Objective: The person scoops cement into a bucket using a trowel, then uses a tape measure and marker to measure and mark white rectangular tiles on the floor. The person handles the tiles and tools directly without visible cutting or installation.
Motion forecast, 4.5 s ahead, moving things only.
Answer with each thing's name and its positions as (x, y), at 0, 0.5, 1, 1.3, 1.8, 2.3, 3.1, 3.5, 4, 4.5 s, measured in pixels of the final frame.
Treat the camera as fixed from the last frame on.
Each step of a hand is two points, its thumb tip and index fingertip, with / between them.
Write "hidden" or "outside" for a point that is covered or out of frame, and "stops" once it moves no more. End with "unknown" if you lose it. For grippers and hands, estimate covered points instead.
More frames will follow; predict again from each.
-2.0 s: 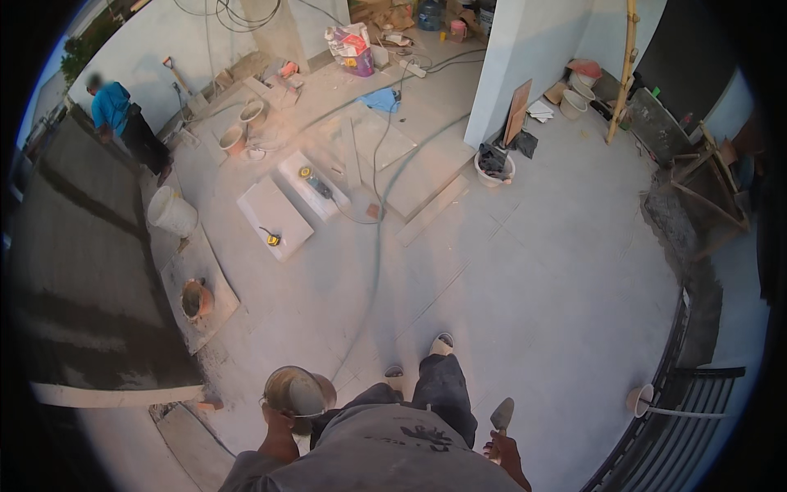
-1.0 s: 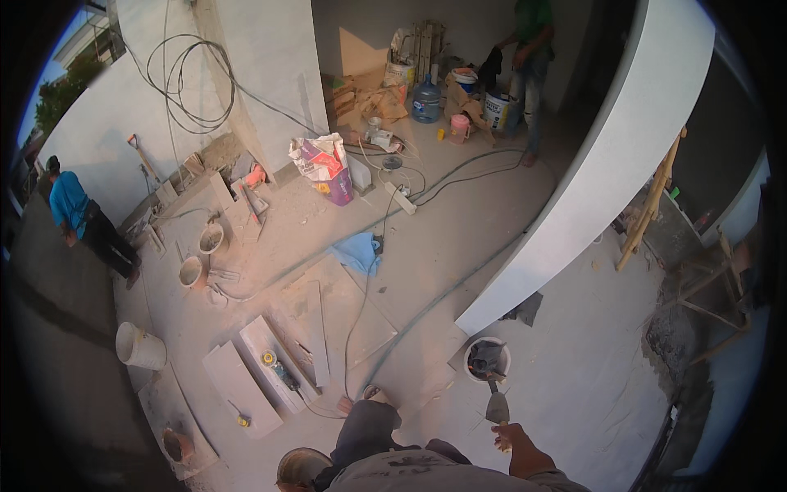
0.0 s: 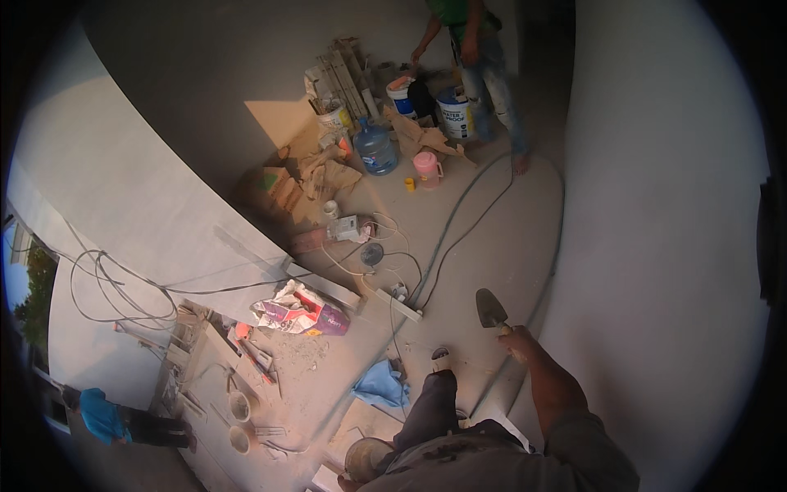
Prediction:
cement-stained bucket with wire handle: (369, 459) (371, 359) (387, 252) (412, 235) (433, 220) (420, 202) (419, 194) stops
metal trowel with wooden handle: (492, 311) (563, 321) (566, 240) (572, 191) (560, 192) (496, 162) (529, 138) (521, 132) (524, 132) (514, 131)
torn brown paper cement bag: (421, 139) (421, 139) (421, 139) (421, 139) (421, 139) (421, 139) (421, 139) (419, 144) (412, 176) (414, 163)
left hand: (331, 459)/(347, 462) (339, 355)/(353, 363) (362, 241)/(372, 246) (383, 219)/(391, 229) (418, 213)/(425, 219) (415, 197)/(420, 204) (435, 150)/(432, 155) (437, 129)/(428, 132) (438, 161)/(434, 164) (449, 155)/(448, 158)
right hand: (498, 341)/(507, 341) (556, 338)/(560, 345) (562, 253)/(567, 263) (573, 205)/(573, 212) (567, 194)/(571, 200) (507, 162)/(514, 163) (535, 142)/(541, 141) (529, 131)/(534, 131) (530, 129)/(533, 133) (523, 129)/(527, 130)

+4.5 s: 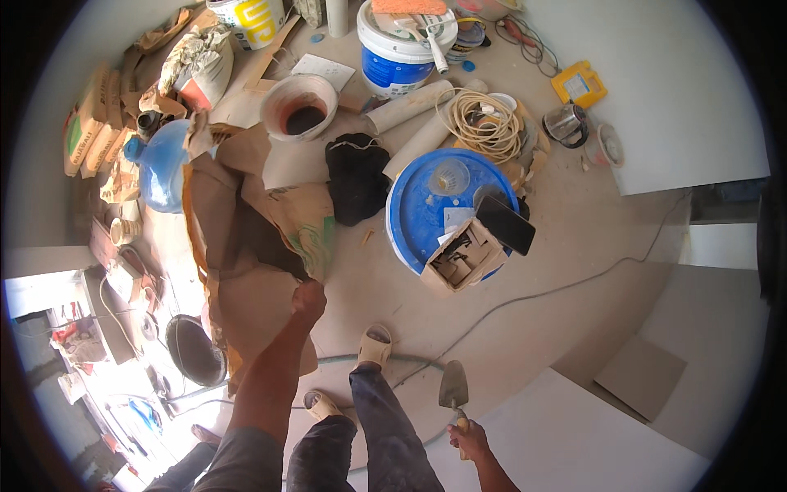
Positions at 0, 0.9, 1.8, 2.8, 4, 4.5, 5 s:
cement-stained bucket with wire handle: (195, 351) (195, 351) (195, 351) hidden (192, 421) (238, 478) (276, 442)
metal trowel with wooden handle: (454, 389) (380, 402) (325, 379) (326, 348) (336, 361) (335, 352) (318, 355)
torn brown paper cement bag: (256, 240) (321, 335) (290, 359) (276, 364) stops
left hand: (317, 293)/(314, 292) (335, 398)/(335, 396) (294, 403)/(288, 405) (270, 387)/(271, 390) (165, 441)/(179, 451) outside (262, 466)/(278, 472)
right hand: (448, 429)/(455, 430) (396, 450)/(412, 442) (348, 398)/(359, 383) (328, 355)/(334, 346) (334, 367)/(339, 352) (334, 359)/(337, 342) (330, 352)/(330, 329)

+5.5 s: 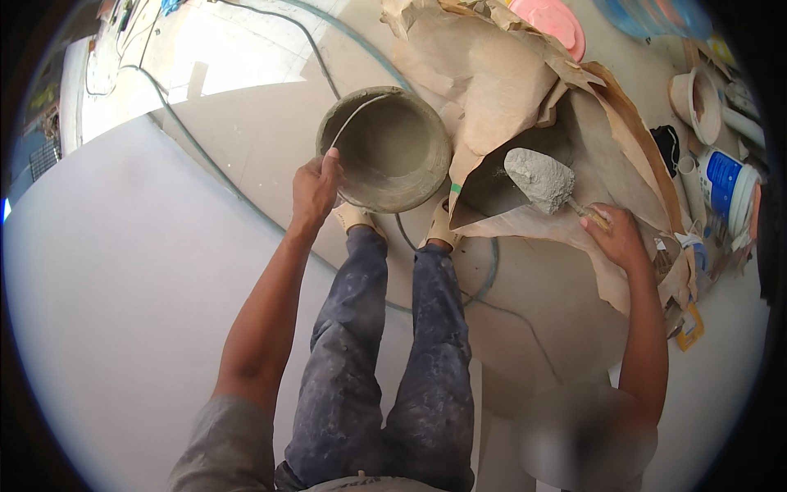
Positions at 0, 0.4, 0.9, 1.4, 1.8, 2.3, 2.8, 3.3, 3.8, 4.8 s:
metal trowel with wooden handle: (545, 183) (539, 204) (397, 153) (391, 157) (507, 177) (542, 152) (526, 177) (522, 178) (530, 180) (395, 148)
left hand: (333, 155)/(333, 174) (348, 315)/(329, 294) (363, 357)/(339, 328) (367, 353)/(342, 328) (385, 338)/(344, 326) (411, 337)/(369, 333) (407, 336)/(368, 334) (408, 337)/(365, 332) (410, 333)/(365, 329) (412, 332)/(375, 330)
right hand: (584, 221)/(593, 207) (571, 265)/(581, 252) (406, 180)/(422, 186) (399, 179)/(421, 171) (537, 230)/(560, 213) (544, 165)/(555, 165) (521, 178)/(530, 179) (520, 184)/(530, 174) (566, 202)/(575, 191) (423, 159)/(442, 149)

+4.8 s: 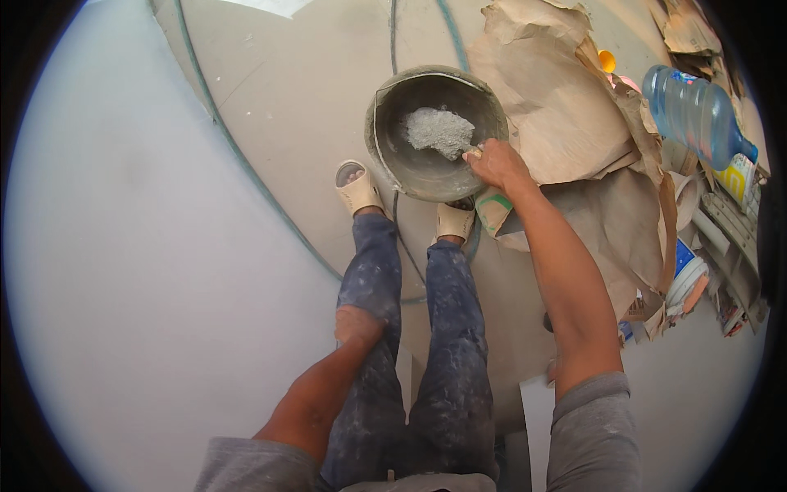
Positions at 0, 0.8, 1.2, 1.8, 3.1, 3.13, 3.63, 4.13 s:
metal trowel with wooden handle: (443, 133) (507, 147) (578, 208) (555, 198) (524, 206) (526, 207) (554, 226) (477, 167)
right hand: (471, 157)/(486, 153) (537, 197)/(551, 189) (590, 239)/(598, 239) (552, 208)/(558, 207) (543, 227)/(549, 217) (547, 230)/(553, 219) (585, 261)/(592, 249) (508, 213)/(514, 214)

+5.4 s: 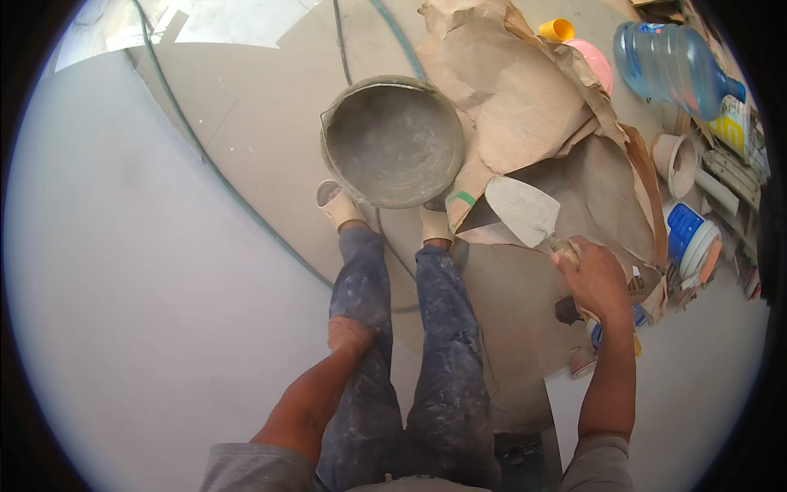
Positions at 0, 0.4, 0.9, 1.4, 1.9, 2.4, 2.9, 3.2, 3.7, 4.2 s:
metal trowel with wooden handle: (526, 214) (554, 176) (532, 191) (510, 192) (504, 201) (536, 213) (445, 162) (401, 132) (421, 128) (570, 203)
right hand: (542, 250)/(555, 239) (556, 190)/(556, 191) (532, 194)/(542, 193) (505, 195)/(511, 189) (530, 218)/(539, 205) (573, 241)/(581, 224) (488, 189)/(502, 173) (430, 150)/(447, 140) (452, 156)/(465, 148) (586, 234)/(600, 229)

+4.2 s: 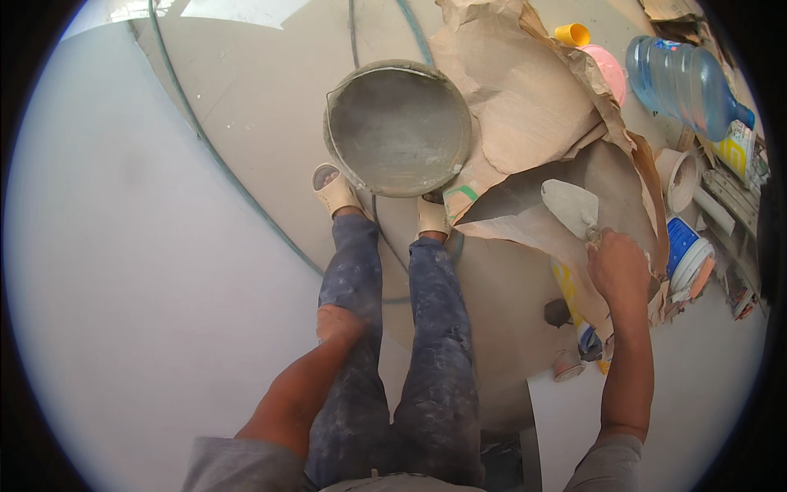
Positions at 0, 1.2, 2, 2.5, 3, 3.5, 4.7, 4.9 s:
metal trowel with wooden handle: (573, 210) (523, 201) (492, 201) (516, 197) (526, 221) (445, 154) (573, 211) (569, 175)
right hand: (587, 243)/(601, 239) (519, 205)/(530, 200) (501, 208)/(511, 199) (547, 218)/(556, 204) (568, 252)/(575, 238) (476, 192)/(498, 188) (584, 250)/(593, 252) (566, 206)/(569, 204)

